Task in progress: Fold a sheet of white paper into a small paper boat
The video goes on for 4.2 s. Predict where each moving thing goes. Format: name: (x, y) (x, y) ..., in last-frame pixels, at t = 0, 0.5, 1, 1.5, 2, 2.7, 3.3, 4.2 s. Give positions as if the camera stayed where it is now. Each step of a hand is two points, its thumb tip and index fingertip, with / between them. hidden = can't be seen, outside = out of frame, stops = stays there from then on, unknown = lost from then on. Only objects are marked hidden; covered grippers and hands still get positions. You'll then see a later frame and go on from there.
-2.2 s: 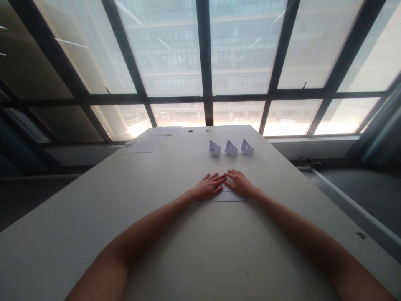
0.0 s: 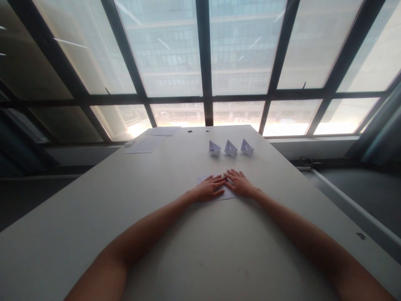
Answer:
left hand: (224, 192)/(230, 182) (223, 187)/(223, 176) (223, 190)/(225, 178) (219, 183)/(221, 176) (212, 177)/(213, 165) (223, 186)/(227, 184) (224, 187)/(230, 181) (223, 187)/(223, 176)
right hand: (225, 183)/(224, 174) (234, 177)/(233, 171) (229, 181)/(223, 173) (225, 185)/(221, 173) (226, 185)/(219, 180) (227, 184)/(221, 179) (228, 183)/(224, 181) (225, 186)/(219, 182)

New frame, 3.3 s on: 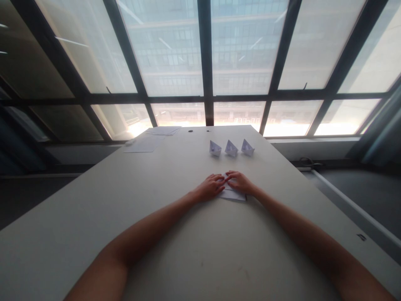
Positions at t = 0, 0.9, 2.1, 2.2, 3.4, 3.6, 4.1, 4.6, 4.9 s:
folded white paper: (227, 190) (221, 190) stops
left hand: (224, 187)/(230, 181) (224, 187)/(223, 176) (223, 185)/(214, 173) (223, 185)/(213, 173) (220, 183)/(214, 173) (218, 182)/(214, 174) (221, 188)/(228, 182) (224, 194)/(231, 181) (225, 201)/(233, 189)

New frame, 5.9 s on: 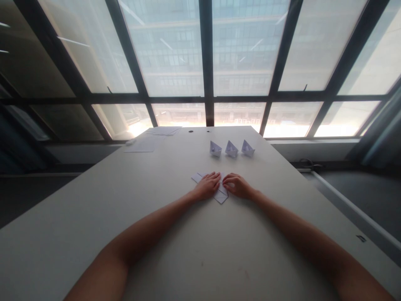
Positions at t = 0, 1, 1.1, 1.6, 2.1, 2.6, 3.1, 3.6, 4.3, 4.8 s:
folded white paper: (219, 189) (226, 182) (226, 181) (226, 182) (224, 178) stops
left hand: (220, 183)/(223, 176) (225, 194)/(229, 182) (225, 193)/(229, 181) (227, 189)/(230, 181) (220, 181)/(223, 179) (218, 180)/(220, 174) (215, 177)/(217, 173) (216, 179)/(218, 176) (216, 183)/(218, 182) (211, 179)/(219, 175)
right hand: (225, 185)/(222, 186) (230, 178)/(230, 180) (229, 179)/(228, 181) (224, 190)/(221, 180) (230, 182)/(228, 182) (236, 182)/(233, 182) (238, 178)/(238, 180) (240, 179)/(240, 181) (242, 177)/(243, 180) (241, 175)/(239, 170)

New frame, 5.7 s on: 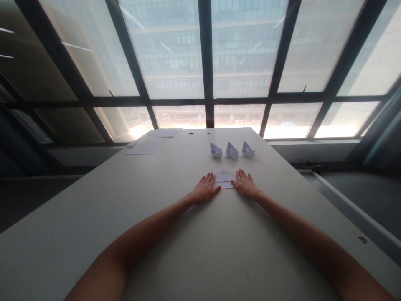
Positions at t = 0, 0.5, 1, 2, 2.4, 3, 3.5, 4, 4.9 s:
left hand: (221, 187)/(215, 176) (218, 184)/(218, 177) (221, 187)/(224, 179) (223, 189)/(224, 179) (220, 185)/(221, 180) (214, 175)/(219, 173) (223, 187)/(222, 178) (226, 192)/(224, 178) (225, 189)/(223, 177)
right hand: (232, 181)/(237, 172) (232, 180)/(234, 171) (228, 186)/(224, 177) (227, 188)/(224, 177) (228, 184)/(225, 179) (237, 174)/(230, 171) (227, 186)/(224, 176) (227, 184)/(227, 174) (237, 181)/(231, 170)

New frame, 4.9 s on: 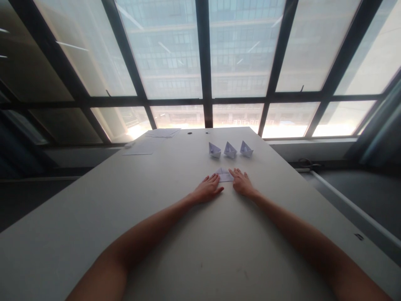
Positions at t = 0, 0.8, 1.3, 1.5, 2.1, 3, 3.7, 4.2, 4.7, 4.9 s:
left hand: (223, 188)/(221, 177) (214, 181)/(219, 175) (215, 182)/(218, 175) (215, 182)/(218, 174) (215, 183)/(217, 173) (210, 172)/(212, 173) (212, 178)/(211, 179) (215, 174)/(214, 181) (214, 180)/(216, 180) (214, 180)/(216, 180)

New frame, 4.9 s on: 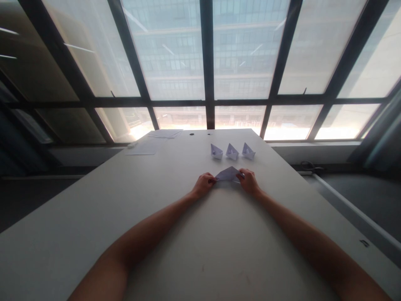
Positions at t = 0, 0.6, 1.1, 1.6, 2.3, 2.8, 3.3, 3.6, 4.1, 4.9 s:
left hand: (215, 181)/(218, 182) (212, 176)/(214, 173) (216, 179)/(217, 179) (216, 180)/(219, 179) (217, 178)/(219, 180) (215, 179)/(218, 176) stops
right hand: (237, 175)/(236, 175) (237, 175)/(236, 176) (236, 175)/(235, 176) (233, 177)/(234, 179) (233, 178)/(233, 180) (239, 170)/(237, 175) (244, 168)/(240, 172) (242, 171)/(240, 173) (242, 175)/(240, 174) (239, 176)/(242, 174)

